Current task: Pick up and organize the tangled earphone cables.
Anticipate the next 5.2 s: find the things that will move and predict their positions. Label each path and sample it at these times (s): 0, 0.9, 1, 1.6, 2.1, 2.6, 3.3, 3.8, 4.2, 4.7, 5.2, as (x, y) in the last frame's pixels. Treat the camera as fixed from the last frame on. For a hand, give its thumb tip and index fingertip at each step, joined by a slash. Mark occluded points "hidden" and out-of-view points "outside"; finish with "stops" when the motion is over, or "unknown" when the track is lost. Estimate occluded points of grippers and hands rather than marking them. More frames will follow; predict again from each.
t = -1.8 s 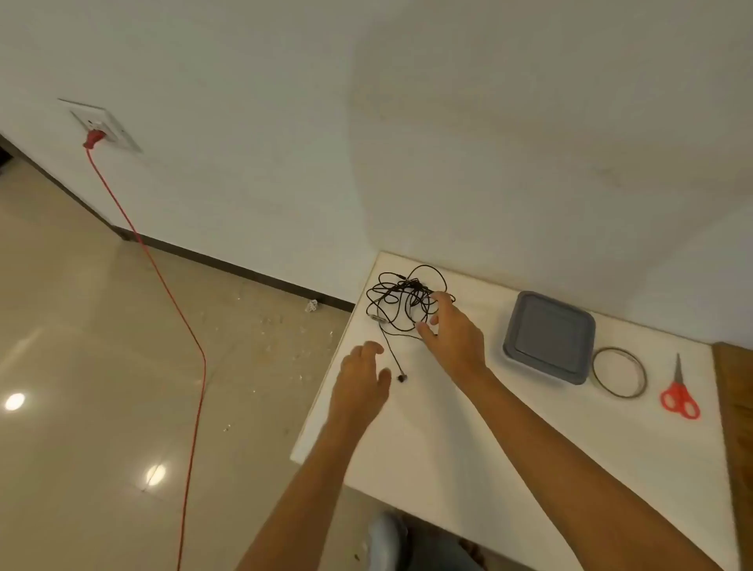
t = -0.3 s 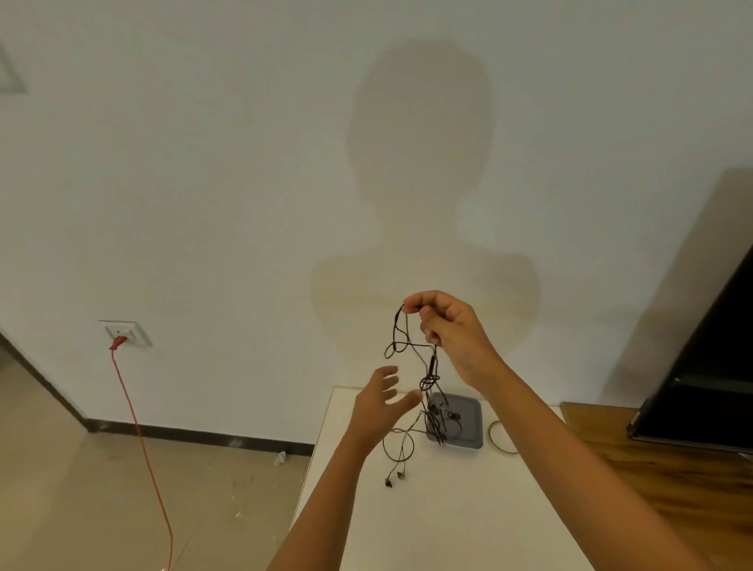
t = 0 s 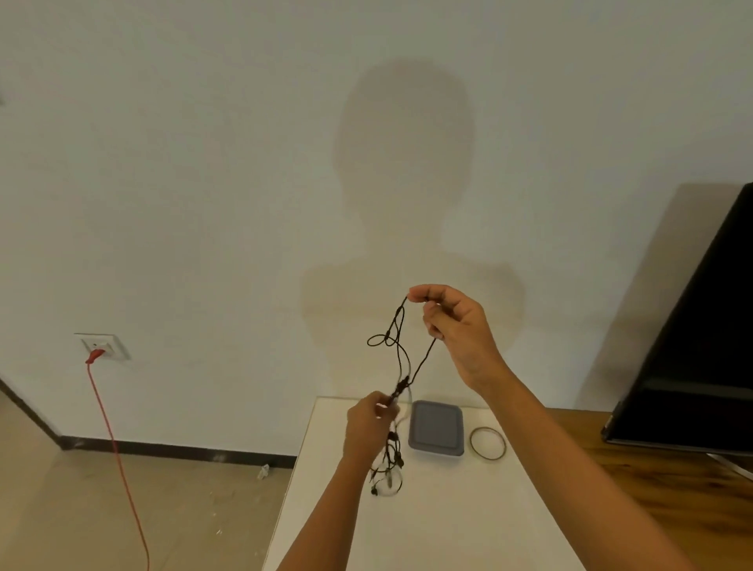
black wired earphones: (400, 351) (406, 414) (409, 410) (461, 332) (472, 317) (447, 344) (457, 437) (451, 443) (439, 470) (402, 408) (398, 427)
black wired earphones: (387, 465) (383, 455) (376, 460) (367, 456) (360, 473) stops
left hand: (393, 404)/(393, 406) (386, 405)/(384, 406) (369, 408)/(371, 412) (341, 440)/(342, 448) (349, 434)/(339, 435) (436, 390)/(439, 380) (376, 379)/(390, 411) (321, 332)/(341, 359) (414, 376)/(424, 414) (367, 370)/(362, 412) (248, 309)/(257, 332)
right hand: (429, 307)/(413, 294) (415, 418)/(412, 419) (424, 402)/(420, 405) (495, 304)/(498, 300) (510, 292)/(515, 287) (473, 309)/(474, 303) (468, 440)/(468, 441) (512, 471)/(515, 483) (428, 427)/(443, 381) (415, 411)/(410, 419) (453, 453)/(446, 472)

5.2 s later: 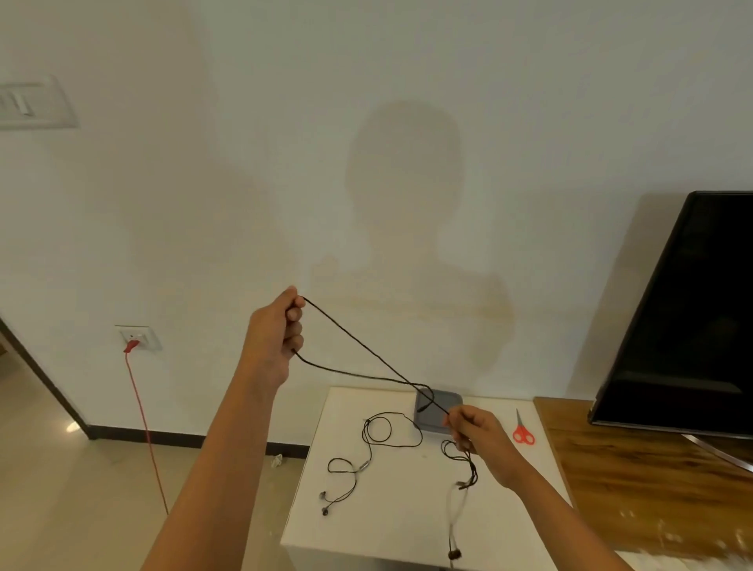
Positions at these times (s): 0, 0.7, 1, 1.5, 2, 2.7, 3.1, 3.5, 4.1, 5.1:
black wired earphones: (406, 383) (435, 395) (401, 356) (394, 359) (408, 372) (400, 367) (390, 362) (389, 354) (388, 333) (389, 357)
left hand: (291, 287)/(300, 303) (402, 337)/(405, 369) (336, 299)/(352, 322) (340, 309)/(341, 292) (416, 364)/(383, 384) (391, 357)/(358, 359) (382, 348)/(354, 349) (383, 340)/(361, 344) (382, 317)/(360, 323) (380, 334)/(363, 356)
right hand: (451, 412)/(445, 428) (428, 345)/(424, 361) (440, 376)/(435, 392) (437, 403)/(435, 408) (416, 383)/(415, 378) (432, 381)/(432, 381) (446, 386)/(442, 397) (442, 420)/(441, 436) (468, 465)/(452, 471) (426, 384)/(420, 390)

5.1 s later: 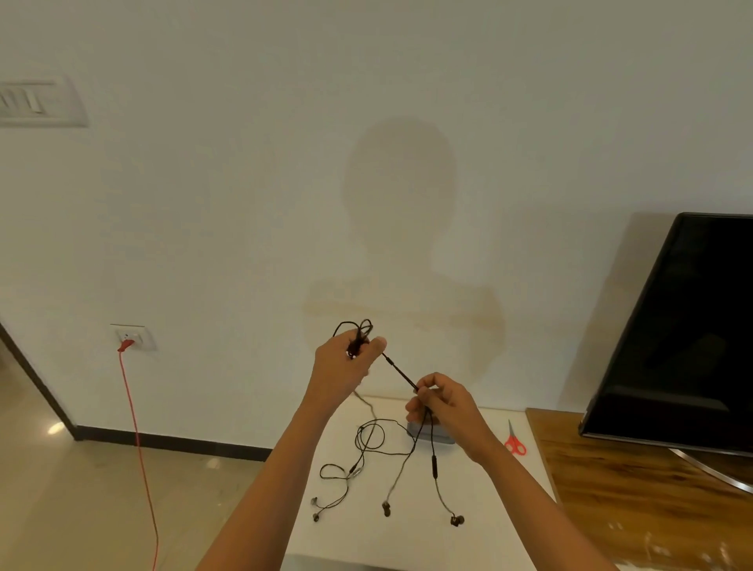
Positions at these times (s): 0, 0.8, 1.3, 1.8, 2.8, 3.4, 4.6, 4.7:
black wired earphones: (388, 361) (383, 393) (393, 408) (412, 380) (367, 403) (392, 400) (420, 375) (427, 381)
left hand: (380, 339)/(362, 360) (379, 350)/(386, 369) (412, 353)/(411, 388) (335, 357)/(348, 364) (369, 348)/(380, 371) (341, 344)/(353, 369) (361, 387)/(347, 421) (351, 386)/(338, 421)
right hand: (423, 390)/(416, 395) (456, 458)/(446, 449) (392, 390)/(386, 388) (471, 388)/(471, 384) (378, 410)/(374, 391) (434, 427)/(426, 432) (466, 372)/(454, 372) (483, 373)/(473, 373)

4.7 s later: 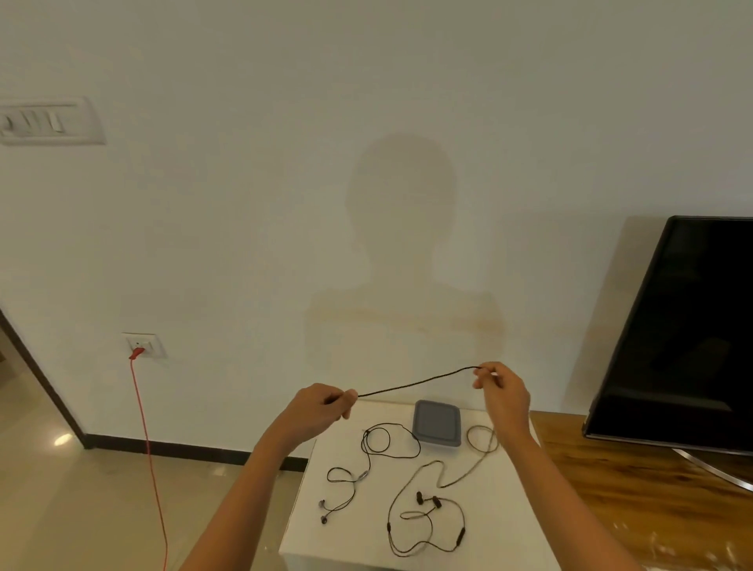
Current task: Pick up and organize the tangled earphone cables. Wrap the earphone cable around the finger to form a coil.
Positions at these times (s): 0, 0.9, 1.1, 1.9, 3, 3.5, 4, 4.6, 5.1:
black wired earphones: (429, 380) (420, 516) (414, 523) (441, 521) (407, 466) (389, 445) (399, 455) (377, 422) (393, 431)
left hand: (357, 386)/(345, 419) (385, 355)/(401, 381) (375, 360)/(396, 389) (401, 408)/(406, 440) (373, 390)/(385, 425) (377, 387)/(390, 413) (406, 420)/(412, 457) (383, 381)/(399, 403) (388, 386)/(405, 421)
right hand: (484, 372)/(474, 373) (391, 419)/(383, 439) (396, 449)/(391, 476) (411, 391)/(407, 399) (402, 415)/(394, 426) (416, 451)/(413, 485) (414, 363)/(409, 376) (407, 417)/(411, 457) (400, 397)/(392, 415)

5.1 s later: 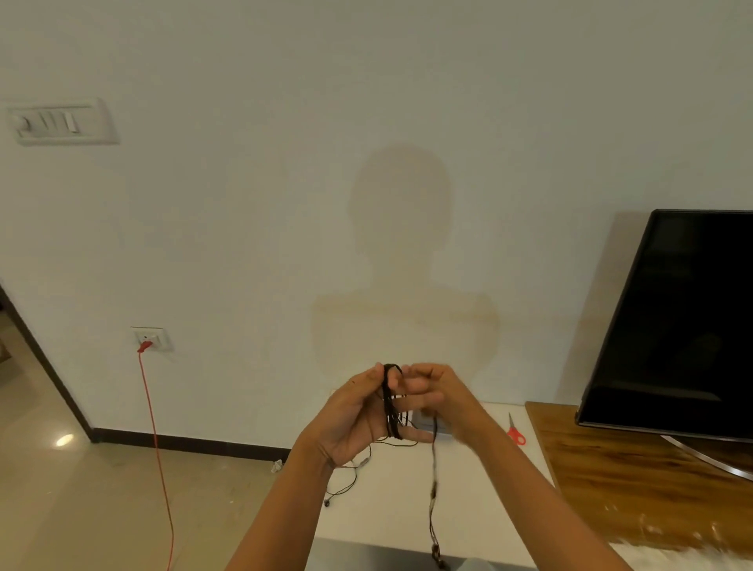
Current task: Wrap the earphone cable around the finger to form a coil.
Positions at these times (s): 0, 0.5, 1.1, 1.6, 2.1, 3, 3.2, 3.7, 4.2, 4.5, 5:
black wired earphones: (392, 403) (390, 399) (395, 429) (387, 412) (374, 419) (393, 432) (394, 434) (399, 426) (412, 445) (418, 441) (422, 441)
left hand: (387, 361)/(403, 390) (393, 366)/(410, 388) (399, 390)/(409, 423) (371, 364)/(377, 394) (387, 384)/(402, 412) (380, 390)/(388, 420) (383, 395)/(383, 425) (376, 410)/(378, 435) (410, 402)/(415, 430) (412, 416)/(416, 428) (415, 422)/(421, 436)
right hand: (399, 374)/(391, 390) (396, 425)/(403, 457) (410, 383)/(409, 389) (395, 421)/(391, 447) (400, 424)/(404, 455) (399, 416)/(385, 433) (398, 420)/(380, 431) (413, 397)/(404, 421) (410, 408)/(415, 426) (419, 407)/(414, 419) (477, 455)/(476, 430)

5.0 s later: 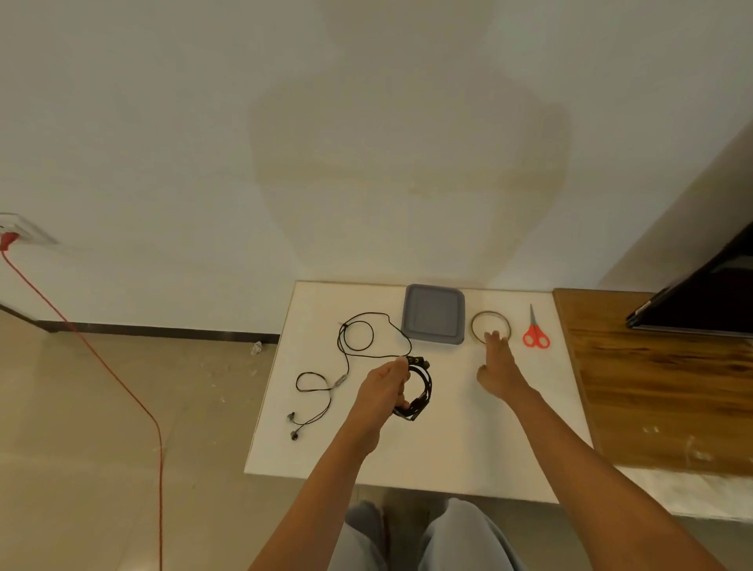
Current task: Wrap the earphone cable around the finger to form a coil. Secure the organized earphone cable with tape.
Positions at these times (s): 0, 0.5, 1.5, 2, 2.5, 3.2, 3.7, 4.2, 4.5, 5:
black wired earphones: (414, 389) (416, 398) (360, 486) outside outside outside outside outside outside outside
thin roll of tape: (491, 327) (489, 386) (399, 528) outside outside outside outside outside (423, 568) (419, 563)
left hand: (403, 361)/(413, 381) (399, 369)/(413, 392) (374, 478)/(370, 511) outside/(344, 564) outside outside/(353, 510) outside/(342, 561) outside outside (230, 535)/(310, 539)
right hand: (486, 370)/(487, 336) (477, 407)/(479, 406) (413, 503)/outside outside outside unknown

